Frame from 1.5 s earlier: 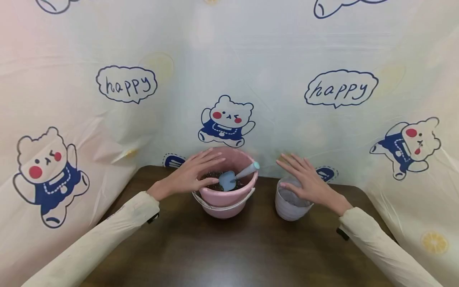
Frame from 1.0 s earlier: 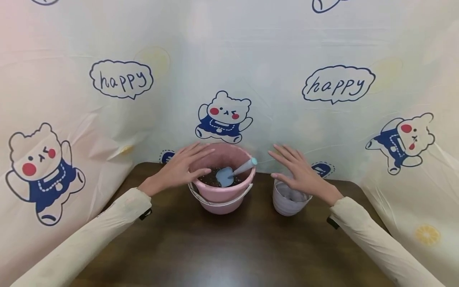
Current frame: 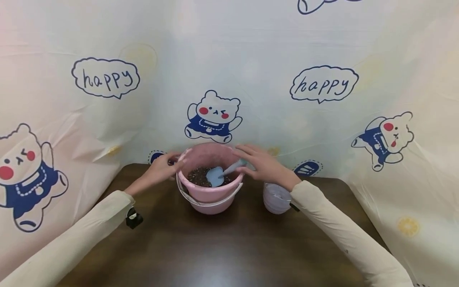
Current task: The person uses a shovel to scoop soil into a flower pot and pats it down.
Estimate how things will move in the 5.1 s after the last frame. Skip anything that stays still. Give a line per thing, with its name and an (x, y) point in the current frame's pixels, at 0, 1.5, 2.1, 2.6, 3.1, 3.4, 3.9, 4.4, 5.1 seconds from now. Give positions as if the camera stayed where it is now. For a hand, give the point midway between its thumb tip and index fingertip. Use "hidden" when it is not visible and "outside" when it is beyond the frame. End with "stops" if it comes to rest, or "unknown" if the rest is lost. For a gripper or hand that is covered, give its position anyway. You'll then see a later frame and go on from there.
small blue shovel: (224, 173) (229, 170) (230, 167) (225, 174) (221, 177) (220, 177) (221, 167) (229, 163) (249, 157)
left hand: (177, 157) (183, 162) stops
right hand: (227, 161) (230, 164) (229, 159) (224, 169) (220, 173) (221, 173) (223, 167) (231, 163) (253, 159)

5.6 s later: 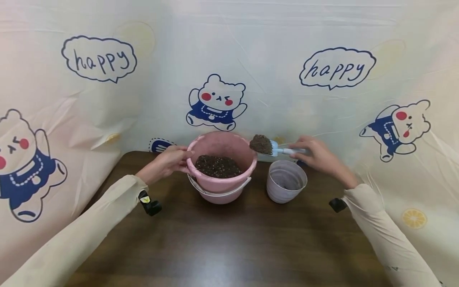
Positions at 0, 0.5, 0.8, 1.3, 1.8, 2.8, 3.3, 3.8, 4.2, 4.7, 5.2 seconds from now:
small blue shovel: (278, 150) (300, 159) (307, 166) (308, 170) (310, 164) (265, 146) (252, 158) (248, 161) (245, 164) (242, 166) (235, 171)
pink bucket with white handle: (221, 167) (221, 167) (221, 167) (222, 168) (222, 168) (230, 170) stops
left hand: (187, 152) (186, 153) (186, 152) (187, 153) (188, 154) (195, 154) stops
right hand: (282, 152) (305, 163) (314, 170) (314, 171) (318, 160) (275, 143) (255, 152) (239, 156) (237, 153) (240, 156) (238, 167)

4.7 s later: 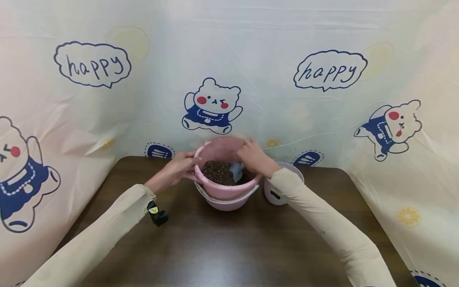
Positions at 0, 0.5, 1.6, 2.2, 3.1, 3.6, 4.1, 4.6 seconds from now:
small blue shovel: (239, 169) (232, 173) (229, 170) (238, 160) (262, 153) (280, 154) (294, 162) (303, 168)
right hand: (237, 158) (234, 169) (231, 168) (240, 160) (266, 154) (284, 155) (298, 164) (307, 169)

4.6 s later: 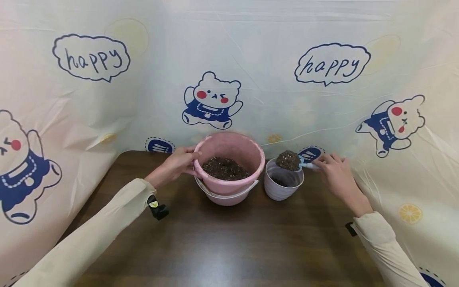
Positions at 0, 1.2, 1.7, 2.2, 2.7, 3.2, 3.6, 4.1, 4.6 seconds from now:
small blue shovel: (303, 164) (306, 151) (278, 143) (253, 151) (245, 155) (233, 156) (234, 156) (232, 164) (230, 167)
right hand: (307, 166) (316, 151) (291, 144) (259, 146) (245, 143) (232, 148) (233, 144) (228, 154) (234, 158)

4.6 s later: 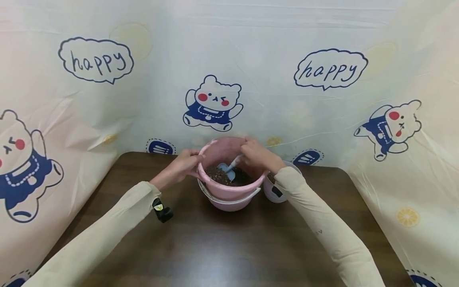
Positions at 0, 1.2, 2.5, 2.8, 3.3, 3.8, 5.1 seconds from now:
small blue shovel: (230, 168) (231, 174) (244, 160) (248, 157) (256, 153) (275, 150) (307, 167)
right hand: (234, 160) (230, 167) (249, 158) (252, 156) (262, 152) (282, 150) (313, 169)

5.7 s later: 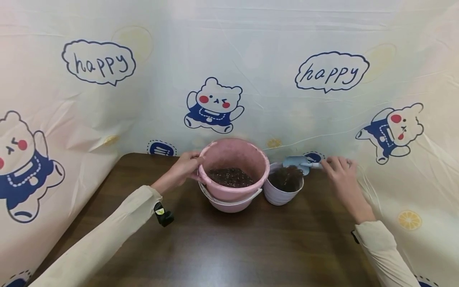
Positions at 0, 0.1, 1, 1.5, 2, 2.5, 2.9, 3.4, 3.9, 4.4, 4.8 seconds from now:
small blue shovel: (308, 165) (307, 164) (288, 148) (258, 152) (247, 165) (244, 171) (242, 167) (241, 173) (238, 176) (234, 176) (234, 178)
right hand: (318, 165) (320, 163) (298, 149) (267, 148) (248, 155) (243, 160) (241, 158) (240, 163) (241, 169) (232, 173) (234, 177)

